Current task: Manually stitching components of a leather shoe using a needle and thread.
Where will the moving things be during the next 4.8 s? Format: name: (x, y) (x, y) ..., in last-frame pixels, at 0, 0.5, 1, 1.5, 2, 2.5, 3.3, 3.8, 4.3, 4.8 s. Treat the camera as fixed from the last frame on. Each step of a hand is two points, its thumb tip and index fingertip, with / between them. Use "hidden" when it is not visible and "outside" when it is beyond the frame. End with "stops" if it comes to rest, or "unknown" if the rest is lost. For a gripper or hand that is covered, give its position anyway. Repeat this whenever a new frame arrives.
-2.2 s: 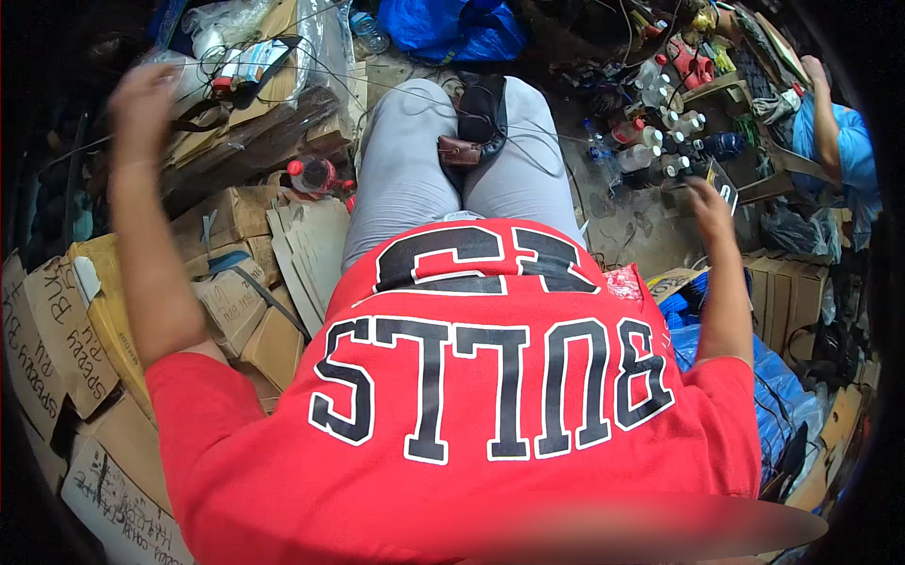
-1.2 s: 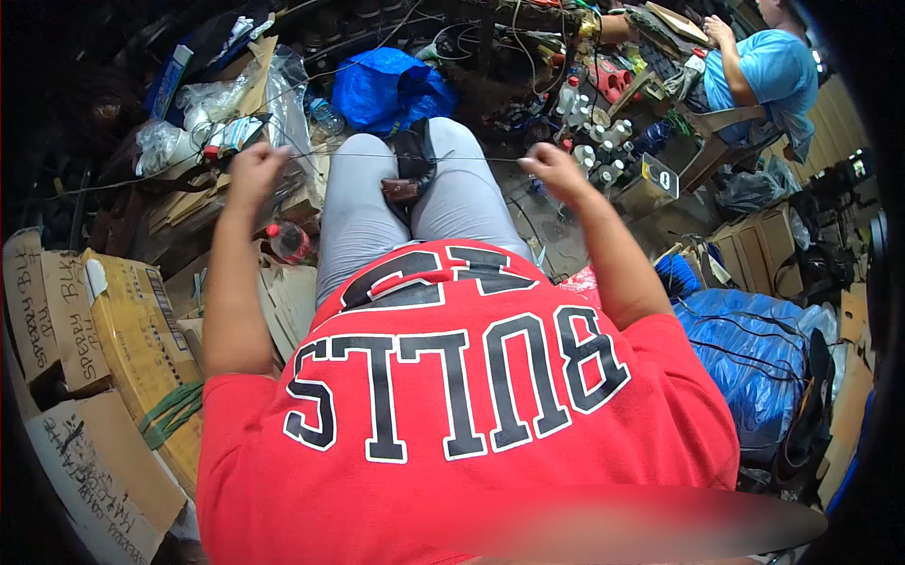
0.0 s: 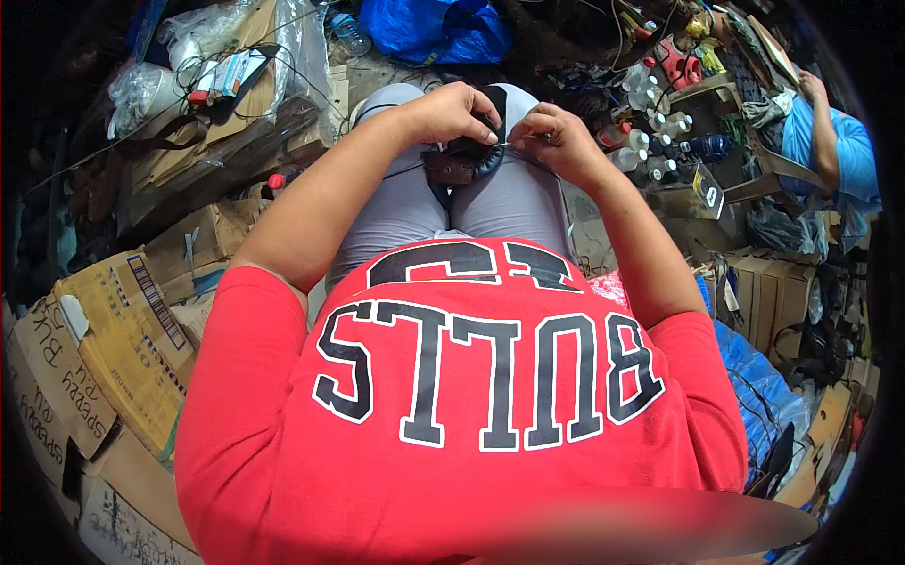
long black thread: (529, 160) (512, 161) (522, 158) (515, 139) (519, 147) (514, 147) (519, 157) stops
steel sewing needle: hidden hidden hidden hidden hidden hidden hidden (543, 142) (506, 145) (507, 144)
left hand: (489, 142)/(491, 133) (478, 149)/(497, 139) (462, 137)/(461, 105) (391, 158)/(398, 149) (351, 53)/(359, 81) (404, 116)/(395, 101) (479, 129)/(475, 102) (506, 132)/(496, 113) (488, 131)/(501, 123) (489, 133)/(504, 122)
right hand: (521, 147)/(515, 141) (524, 159)/(507, 151) (525, 137)/(514, 137) (590, 100)/(572, 103) (587, 101)/(587, 134) (595, 148)/(595, 114) (499, 120)/(518, 109) (546, 155)/(559, 168) (528, 152)/(516, 142) (528, 151)/(515, 142)

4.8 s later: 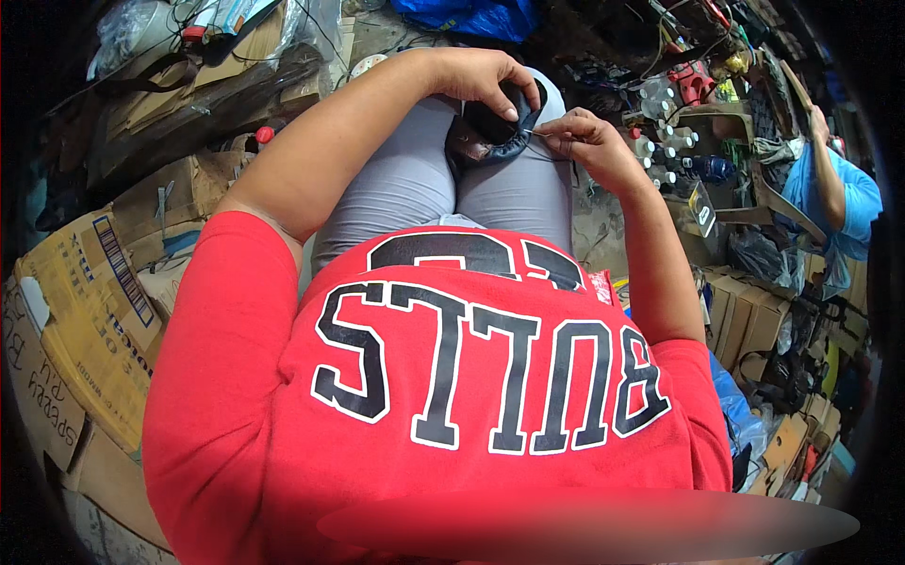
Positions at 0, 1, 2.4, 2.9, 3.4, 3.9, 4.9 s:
left hand: (515, 118)/(532, 109) (467, 120)/(488, 112) (482, 131)/(495, 121) (484, 124)/(493, 114) (487, 126)/(495, 117) (489, 127)/(493, 121) (497, 128)/(492, 118)
right hand: (550, 144)/(537, 132) (548, 147)/(530, 129) (540, 146)/(529, 126) (537, 150)/(528, 128) (541, 148)/(529, 127) (538, 131)/(528, 118) (530, 139)/(526, 124)

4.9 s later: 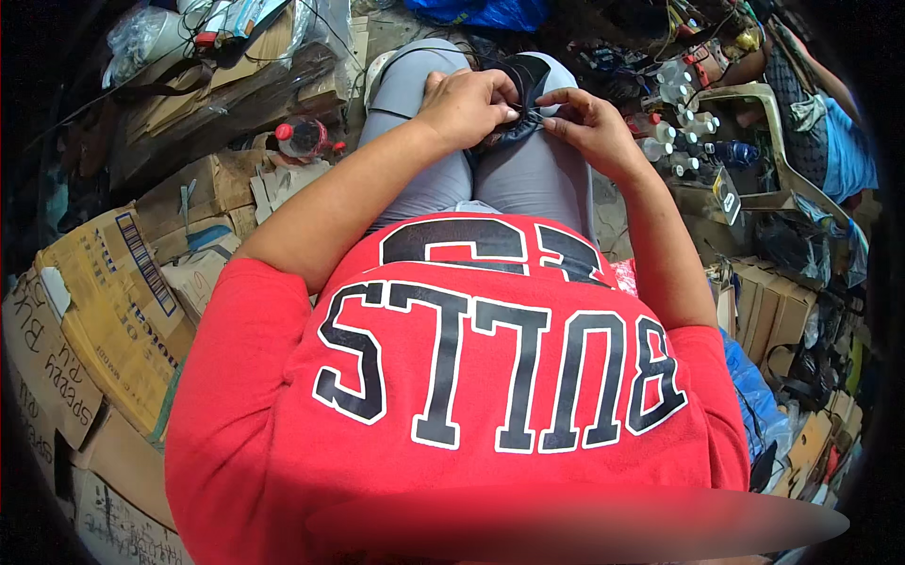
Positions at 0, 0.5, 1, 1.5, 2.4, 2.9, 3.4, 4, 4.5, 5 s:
long black thread: (552, 134) (548, 123) (555, 134) (543, 117) (555, 124) (552, 126) (548, 117) (559, 124) (557, 134) (563, 152)
steel sewing needle: (525, 110) (554, 121) hidden hidden hidden hidden hidden (545, 110) (540, 116) hidden
steel sewing needle: (539, 112) (504, 111) hidden hidden hidden hidden hidden hidden hidden hidden
left hand: (512, 114)/(506, 104) (486, 113)/(477, 106) (502, 105)/(505, 102) (499, 112)/(507, 107) (307, 45)/(317, 32) (425, 82)/(445, 49) (250, 90)/(247, 103) (525, 112)/(525, 87) (520, 112)/(530, 103) (517, 97)/(533, 69)
right hand: (545, 123)/(541, 109) (562, 119)/(565, 114) (604, 102)/(608, 105) (561, 122)/(564, 120) (649, 161)/(645, 144) (626, 160)/(630, 134) (645, 151)/(649, 147) (561, 111)/(558, 102) (554, 127)/(548, 115) (541, 114)/(536, 109)

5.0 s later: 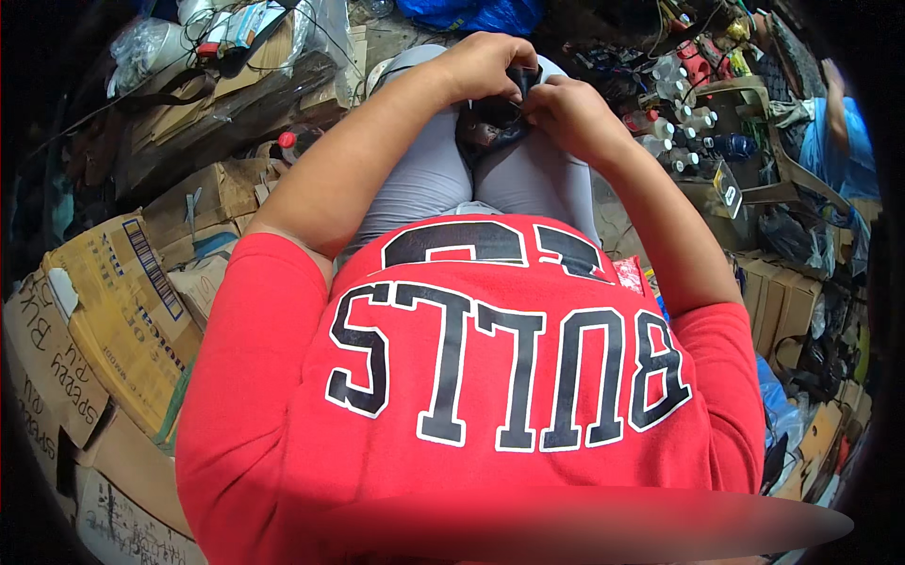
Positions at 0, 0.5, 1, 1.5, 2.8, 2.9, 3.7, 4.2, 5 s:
black and brown leather shoe: (496, 113) (507, 102) (507, 102) (507, 102) (512, 116) (510, 116) (507, 113) (507, 112) (513, 104)
long black thread: (560, 150) (547, 115) (545, 114) (564, 125) (539, 138) (537, 137) (551, 133) (557, 137) (549, 133)
steel sewing needle: hidden hidden hidden hidden (547, 131) (546, 131) (546, 118) (544, 116) (535, 116)
left hand: (513, 99)/(527, 70) (448, 127)/(467, 98) (394, 82)/(373, 90) (390, 7)/(401, 27) (544, 115)/(534, 90) (544, 115)/(532, 90) (524, 101)/(541, 95) (537, 104)/(542, 98) (471, 99)/(497, 93)
right hand: (536, 114)/(531, 109) (585, 87)/(585, 100) (622, 87)/(619, 103) (645, 127)/(636, 141) (554, 142)/(568, 153) (557, 143)/(570, 156) (573, 131)/(558, 117) (565, 126)/(551, 114) (553, 143)/(539, 118)

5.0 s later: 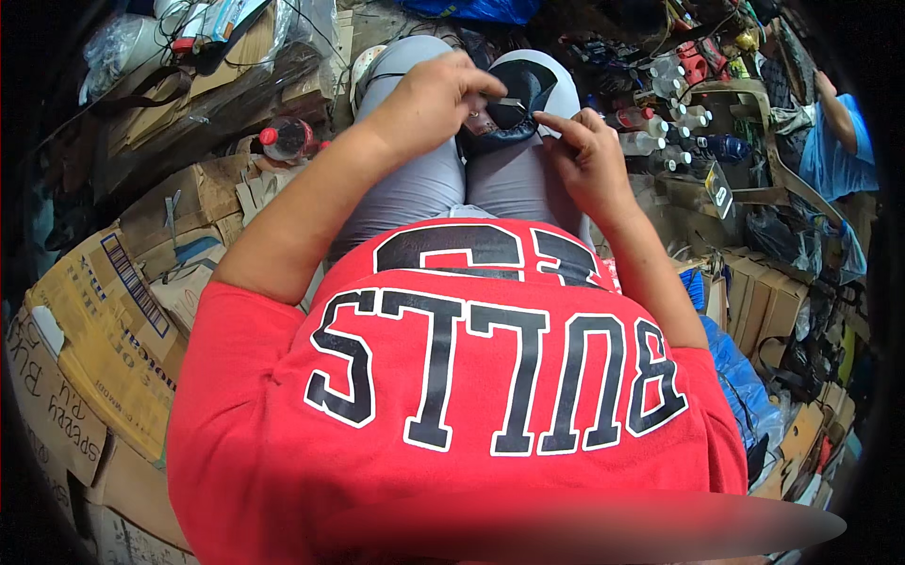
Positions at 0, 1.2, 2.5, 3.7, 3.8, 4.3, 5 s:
steel sewing needle: (509, 103) (521, 109) (515, 108) (565, 118) hidden hidden hidden
steel sewing needle: (533, 117) (537, 113) (535, 111) (516, 108) hidden hidden hidden
left hand: (465, 98)/(494, 92) (494, 103)/(510, 97) (485, 109)/(506, 104) (506, 109)/(501, 104) (508, 107)/(506, 104) (507, 111)/(507, 106) (467, 40)/(473, 35)
right hand: (550, 146)/(537, 120) (555, 122)/(539, 109) (554, 128)/(540, 111) (564, 136)/(570, 134) (588, 150)/(591, 151) (572, 113)/(576, 109) (624, 51)/(603, 44)

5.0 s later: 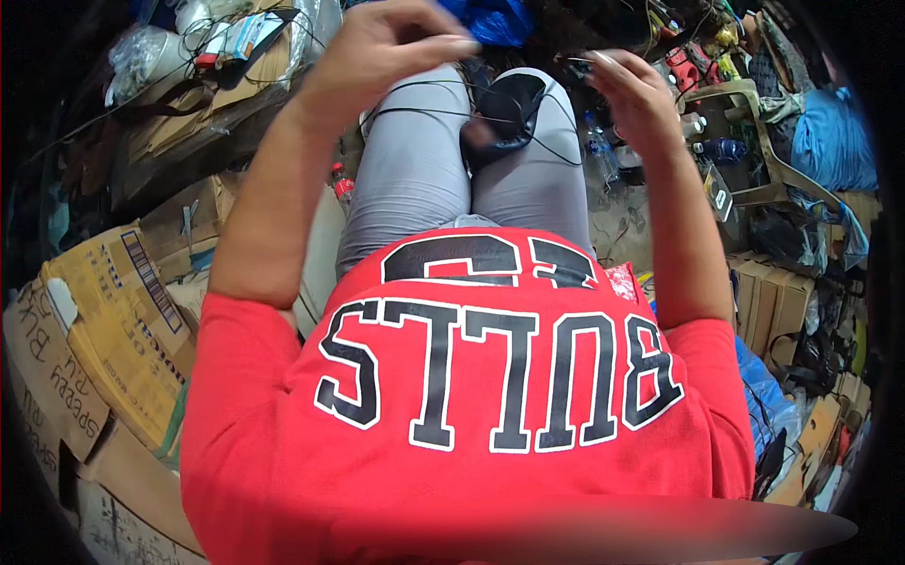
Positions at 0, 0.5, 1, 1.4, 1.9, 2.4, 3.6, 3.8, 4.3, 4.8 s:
left hand: (461, 55)/(467, 51) (501, 176)/(491, 169) unknown
right hand: (605, 58)/(586, 54) (561, 131)/(556, 152) (716, 251)/(722, 246) (560, 154)/(562, 158) (650, 160)/(641, 149) (559, 125)/(553, 116) (542, 131)/(539, 124) (552, 147)/(557, 137) (620, 94)/(613, 124) (646, 140)/(631, 163)

